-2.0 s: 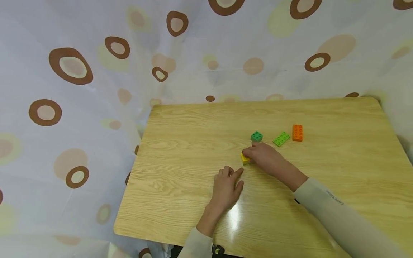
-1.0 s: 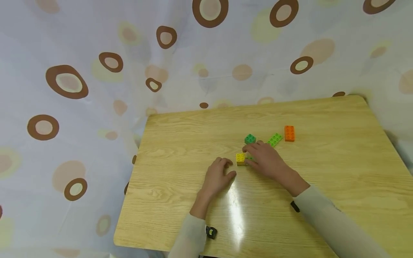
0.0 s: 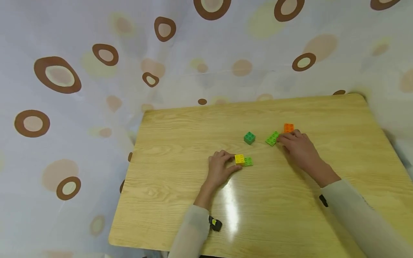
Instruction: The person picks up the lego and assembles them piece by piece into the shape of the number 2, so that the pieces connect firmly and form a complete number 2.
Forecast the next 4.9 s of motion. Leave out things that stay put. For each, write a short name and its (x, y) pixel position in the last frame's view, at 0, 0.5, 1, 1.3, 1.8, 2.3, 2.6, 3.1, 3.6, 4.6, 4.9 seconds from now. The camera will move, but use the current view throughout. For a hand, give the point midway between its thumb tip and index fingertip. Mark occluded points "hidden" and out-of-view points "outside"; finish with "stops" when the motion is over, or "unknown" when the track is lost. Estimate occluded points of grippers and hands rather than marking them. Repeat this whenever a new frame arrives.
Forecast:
light green flat lego plate: (273, 138) (270, 142) (261, 142) (246, 151) (240, 158) (240, 158) (240, 158) (239, 158) (239, 159) (244, 158) (244, 158)
right hand: (283, 143) (273, 140) (261, 143) (247, 151) (243, 157) (242, 158) (241, 158) (241, 158) (242, 158) (255, 134) (249, 137)

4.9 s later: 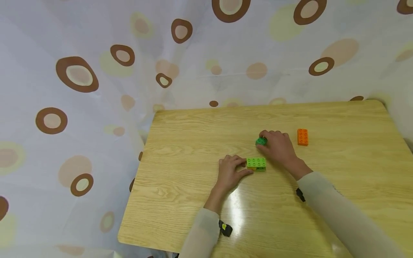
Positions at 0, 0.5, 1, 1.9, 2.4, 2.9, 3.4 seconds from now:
dark green square lego brick: (261, 141) (263, 142) (267, 138) (263, 158) stops
right hand: (262, 141) (263, 140) (267, 138) (264, 158) stops

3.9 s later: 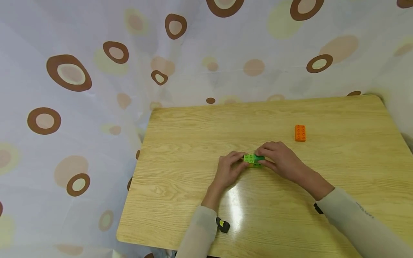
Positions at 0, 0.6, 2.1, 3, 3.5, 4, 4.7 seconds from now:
orange rectangular lego brick: (300, 133) (300, 133) (296, 135) (263, 140) (256, 151) (254, 154) (253, 155)
right hand: (260, 160) (261, 157) (296, 134) (267, 142) (261, 152) (260, 155) (259, 157)

